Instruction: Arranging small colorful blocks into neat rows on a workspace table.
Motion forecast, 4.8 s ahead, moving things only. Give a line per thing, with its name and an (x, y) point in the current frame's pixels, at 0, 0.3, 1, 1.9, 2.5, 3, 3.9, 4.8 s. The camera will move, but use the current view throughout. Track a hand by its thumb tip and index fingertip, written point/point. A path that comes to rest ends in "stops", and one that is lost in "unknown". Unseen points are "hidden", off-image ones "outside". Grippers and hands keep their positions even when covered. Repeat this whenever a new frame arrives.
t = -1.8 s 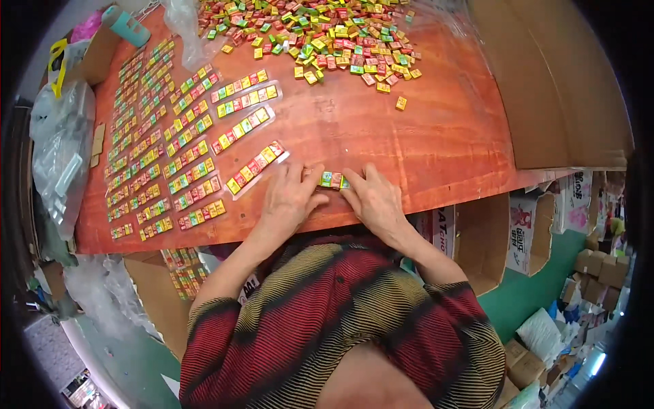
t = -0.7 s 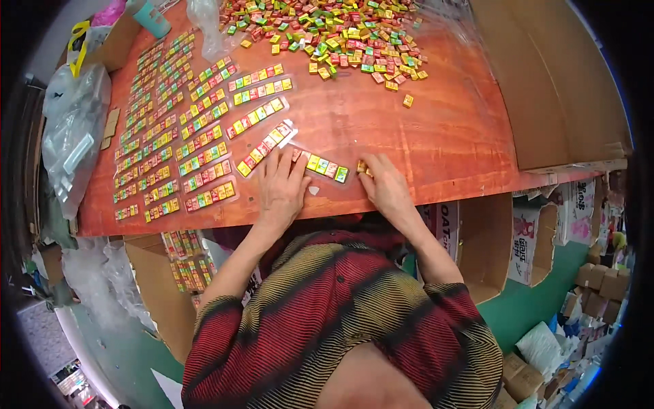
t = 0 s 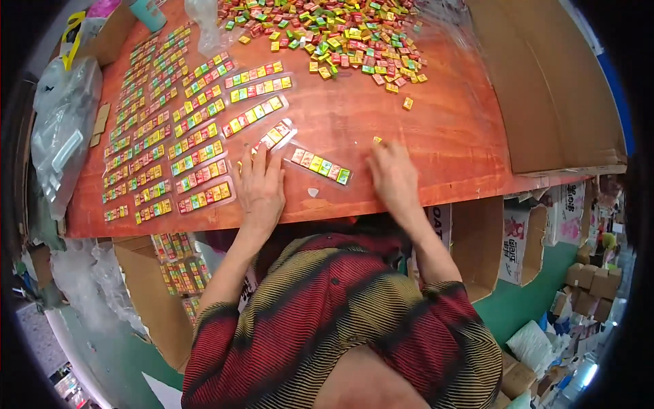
row of colorful blocks: (321, 166) (321, 166) (324, 166) (280, 140) (280, 127) (267, 134) stops
clear plastic tray: (321, 168) (321, 168) (325, 168) (282, 141) (282, 130) (269, 136) stops
clear tray filled with blocks: (267, 143) (264, 148) (264, 147) (270, 119) (263, 115) stops
yellow block: (377, 141) (376, 137) (366, 107) stops
green block: hidden hidden hidden hidden hidden hidden (414, 30) (436, 69)
left hand: (282, 172)/(278, 150) (296, 175)/(293, 151) (268, 167)/(266, 150) (257, 138)/(257, 120) (276, 151)/(268, 128) (348, 163)/(350, 141) (402, 107)/(407, 83) (414, 155)/(423, 141)
right hand: (368, 167)/(367, 150) (376, 144)/(380, 134) (302, 163)/(301, 149) (280, 168)/(269, 154) (334, 153)/(333, 126) (368, 97)/(364, 85) (440, 100)/(438, 87) (436, 76)/(445, 72)

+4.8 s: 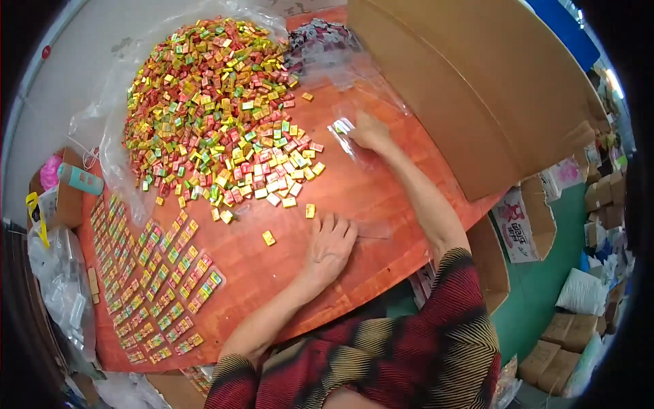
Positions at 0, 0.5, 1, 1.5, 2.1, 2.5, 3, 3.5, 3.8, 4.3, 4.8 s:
clear plastic tray: (360, 229) (311, 278) (281, 292) (280, 291) (268, 298) (270, 296) (271, 290) stops
clear plastic tray: (345, 138) (353, 219) (351, 245) (350, 246) (353, 264) (353, 264) (343, 267) (337, 280) stops
clear plastic tray: hidden (404, 148) hidden hidden hidden (404, 159) (385, 213) stops
green block: (342, 129) (350, 142) stops
left hand: (350, 240)/(354, 221) (308, 293)/(308, 276) (279, 304)/(274, 289) (276, 301)/(269, 287) (277, 312)/(274, 303) (296, 302)/(287, 281) (290, 289)/(277, 273) (262, 216)/(255, 202) (268, 238)/(265, 227) (253, 240)/(254, 229) (248, 232)/(248, 215)
right hand: (348, 134)/(358, 119) (349, 218)/(354, 216) (307, 295)/(295, 282) (347, 239)/(344, 226) (343, 244)/(331, 226) (407, 166)/(407, 160) (344, 252)/(339, 238) (271, 202)/(260, 187) (259, 203)/(255, 194) (240, 216)/(244, 209) (478, 251)/(486, 236)

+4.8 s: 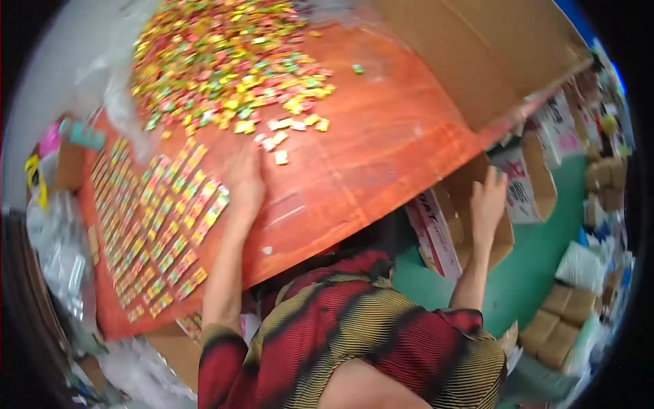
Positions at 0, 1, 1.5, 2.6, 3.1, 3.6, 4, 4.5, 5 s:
row of colorful blocks: hidden (256, 162) (256, 161) (264, 158) (272, 157) (278, 157) (263, 167) (271, 159) (277, 158)
left hand: (252, 164)/(253, 147) (253, 167)/(250, 156) (251, 171)/(244, 156) (278, 167)/(264, 147) (278, 163)/(271, 148) (284, 169)/(275, 154) (272, 175)/(262, 162) (279, 171)/(266, 151) (281, 169)/(273, 155)
right hand: (480, 178)/(486, 163) (268, 168)/(267, 160) (270, 159)/(259, 145) (285, 133)/(285, 124) (293, 160)/(289, 148) (282, 138)/(280, 136) (270, 148)/(271, 141) (303, 142)/(301, 133) (318, 142)/(315, 133)

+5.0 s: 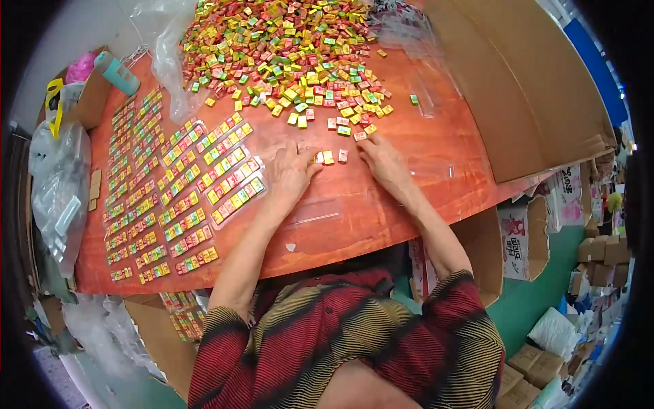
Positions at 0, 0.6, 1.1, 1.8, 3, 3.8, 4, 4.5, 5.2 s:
clear plastic tray: (308, 213) (308, 213) (308, 213) (308, 213) (304, 214) (310, 212) (303, 216) (287, 221) (236, 239)
clear plastic tray: (393, 203) (393, 203) (393, 203) (393, 203) (393, 203) (393, 203) (393, 203) (393, 203) (366, 208)
row of colorful blocks: (320, 157) (320, 158) (326, 157) (331, 157) (303, 212) (312, 211) (308, 214) (283, 222) (235, 241)
yellow block: hidden hidden hidden hidden hidden (272, 217) (272, 217) (395, 187) (350, 149)
left hand: (320, 169)/(316, 154) (321, 169)/(316, 154) (319, 170)/(317, 152) (321, 170)/(321, 152) (307, 243)/(286, 211) (279, 231)/(268, 203) (271, 232)/(262, 205) (321, 243)/(316, 210) (264, 244)/(251, 220)
right hand: (362, 155)/(361, 145) (351, 145)/(356, 134) (341, 164)/(341, 148) (352, 163)/(348, 140) (328, 249)/(332, 204) (287, 222)/(281, 205) (284, 225)/(282, 209) (394, 196)/(396, 180) (362, 217)/(361, 204)

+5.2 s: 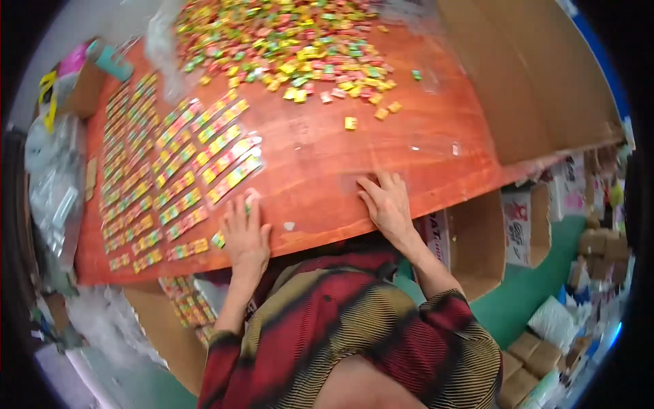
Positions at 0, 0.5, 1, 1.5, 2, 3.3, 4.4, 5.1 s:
clear plastic tray: (370, 186) (338, 196) (333, 200) stops
row of colorful blocks: hidden hidden hidden (303, 126) (308, 128) (311, 128) (318, 131) (302, 136)
left hand: (263, 224)/(250, 199) (259, 214)/(262, 196) (316, 112)/(309, 88) (306, 141)/(301, 115) (308, 146)/(305, 130) (313, 143)/(309, 118) (321, 145)/(317, 122) (303, 148)/(302, 130)
right hand: (366, 195)/(365, 182) (341, 211)/(335, 197) (335, 88)/(340, 67) (345, 116)/(340, 104) (330, 122)/(329, 113) (328, 126)/(317, 110) (343, 125)/(338, 114) (319, 130)/(315, 119)

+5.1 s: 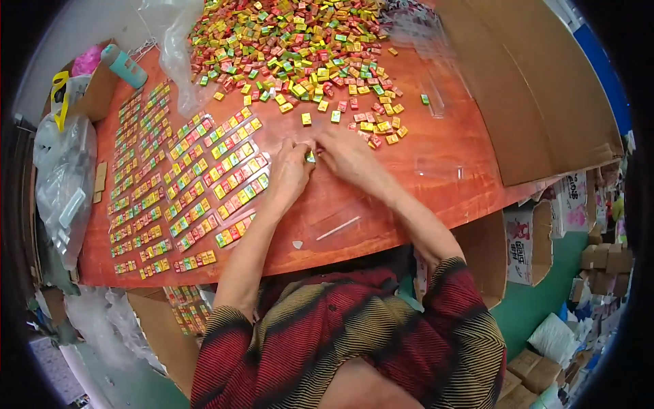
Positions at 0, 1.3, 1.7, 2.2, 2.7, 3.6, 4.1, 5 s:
row of colorful blocks: (311, 156) (321, 152) (310, 157) (333, 154) (343, 154) (346, 155) (352, 156) (346, 156)
left hand: (312, 168)/(311, 150) (317, 164)/(316, 146) (315, 169)/(310, 144) (332, 168)/(331, 143) (339, 165)/(340, 145) (340, 166)/(341, 149) (339, 168)/(344, 149) (336, 172)/(339, 151)
right hand: (327, 151)/(324, 141) (332, 160)/(332, 144) (323, 151)/(321, 140) (356, 164)/(352, 147) (367, 164)/(369, 156) (381, 152)/(370, 137) (368, 162)/(366, 145) (359, 171)/(357, 152)

